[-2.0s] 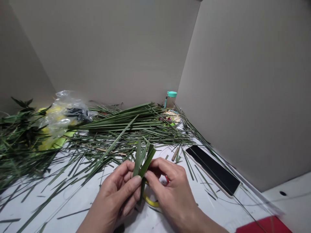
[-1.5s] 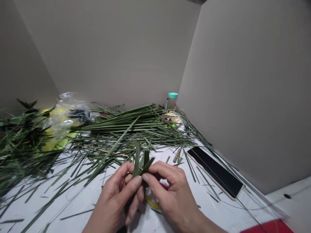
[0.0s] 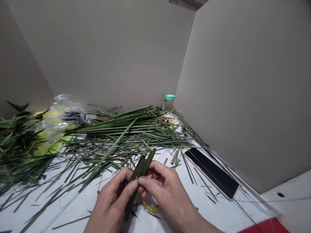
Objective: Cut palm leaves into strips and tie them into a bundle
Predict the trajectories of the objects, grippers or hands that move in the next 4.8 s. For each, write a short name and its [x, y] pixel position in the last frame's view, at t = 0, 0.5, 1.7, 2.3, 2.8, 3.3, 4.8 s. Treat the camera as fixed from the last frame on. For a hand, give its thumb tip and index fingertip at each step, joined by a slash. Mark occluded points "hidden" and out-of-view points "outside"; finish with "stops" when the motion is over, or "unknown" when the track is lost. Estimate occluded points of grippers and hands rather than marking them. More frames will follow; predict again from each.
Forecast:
short dark green palm leaf strip: [135, 178] [127, 166] [130, 177] [131, 175] [133, 170] [137, 176] [141, 176]
short glossy green palm leaf strip: [145, 168] [143, 182] [157, 167] [157, 164] [154, 166] [151, 176] [149, 187]
left hand: [140, 177]/[136, 191] [141, 172]/[140, 178] [153, 194]/[147, 170] [150, 188]/[147, 170] [145, 178]/[145, 193] [149, 186]/[145, 212] [150, 187]/[151, 211]
right hand: [138, 178]/[137, 179] [144, 165]/[148, 174] [159, 153]/[162, 162] [156, 155]/[154, 159] [154, 159]/[151, 160] [155, 167]/[146, 164] [153, 175]/[143, 179]

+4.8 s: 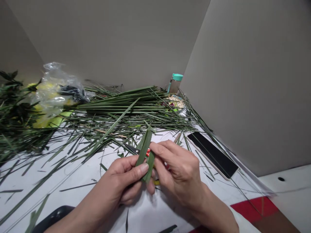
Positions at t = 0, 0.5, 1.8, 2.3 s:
short dark green palm leaf strip: [143, 152] [142, 153] [131, 151] [130, 152]
left hand: [152, 163]/[152, 184] [155, 162]/[151, 181] [151, 161]/[148, 166] [149, 160]/[148, 167]
right hand: [156, 153]/[144, 155] [154, 147]/[144, 149] [148, 149]/[144, 145] [150, 147]/[146, 154]

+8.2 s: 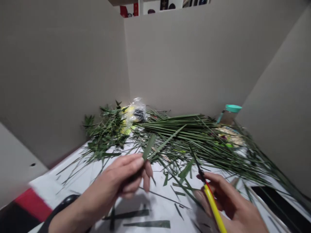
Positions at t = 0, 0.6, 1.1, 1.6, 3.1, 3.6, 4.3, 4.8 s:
red and yellow scissors: [207, 189] [246, 183] [207, 202] [201, 192] [232, 186] [235, 191] [219, 198] [215, 199]
short dark green palm leaf strip: [147, 151] [213, 188] [199, 190] [194, 199] [210, 189] [212, 188] [192, 164] [192, 164]
left hand: [148, 159]/[150, 179] [225, 189]/[217, 205] [208, 183]/[206, 193] [210, 188]/[210, 190] [212, 195]/[216, 219] [213, 193]/[213, 214] [205, 174]/[199, 183] [205, 174]/[201, 185]
right hand: [198, 187]/[201, 175] [220, 178]/[232, 168] [213, 197]/[222, 172] [213, 198]/[207, 164] [211, 180]/[217, 169] [212, 184]/[223, 170] [202, 204]/[207, 180] [201, 205]/[201, 181]

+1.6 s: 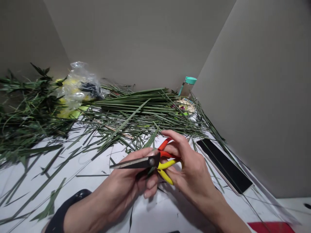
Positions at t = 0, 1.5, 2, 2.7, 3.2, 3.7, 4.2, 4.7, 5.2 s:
red and yellow scissors: [155, 163] [179, 149] [181, 154] [167, 165] [165, 167] [167, 167] [166, 166] [167, 165] [165, 162]
short dark green palm leaf strip: [146, 173] [162, 158] [164, 156] [143, 139] [142, 139] [147, 143] [146, 142] [147, 141] [146, 139]
left hand: [160, 158]/[162, 159] [165, 162]/[166, 182] [166, 160]/[164, 178] [154, 147]/[151, 156] [153, 147]/[152, 158] [156, 149]/[155, 163] [152, 147]/[155, 159] [151, 148]/[152, 159] [155, 144]/[149, 156]
right hand: [167, 163]/[161, 134] [163, 150]/[169, 137] [163, 153]/[173, 137] [153, 175]/[156, 152] [153, 176]/[153, 154] [151, 170]/[153, 154] [155, 167]/[154, 156] [158, 165]/[154, 157] [157, 164]/[153, 162]

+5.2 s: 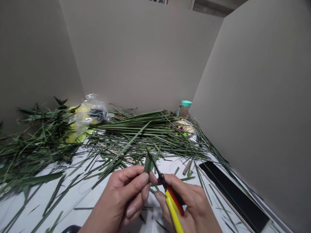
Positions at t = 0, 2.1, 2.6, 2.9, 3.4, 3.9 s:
red and yellow scissors: [167, 190] [168, 184] stops
right hand: [159, 193]/[155, 190] [116, 210]/[113, 208] outside/[116, 206] outside/[117, 204] [157, 204]/[150, 200] outside

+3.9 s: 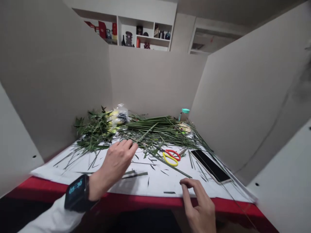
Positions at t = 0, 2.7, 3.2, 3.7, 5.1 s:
left hand: [126, 149]/[133, 152] [114, 137]/[117, 139] [95, 147]/[99, 149] [133, 144]/[132, 146] [159, 136]/[158, 134]

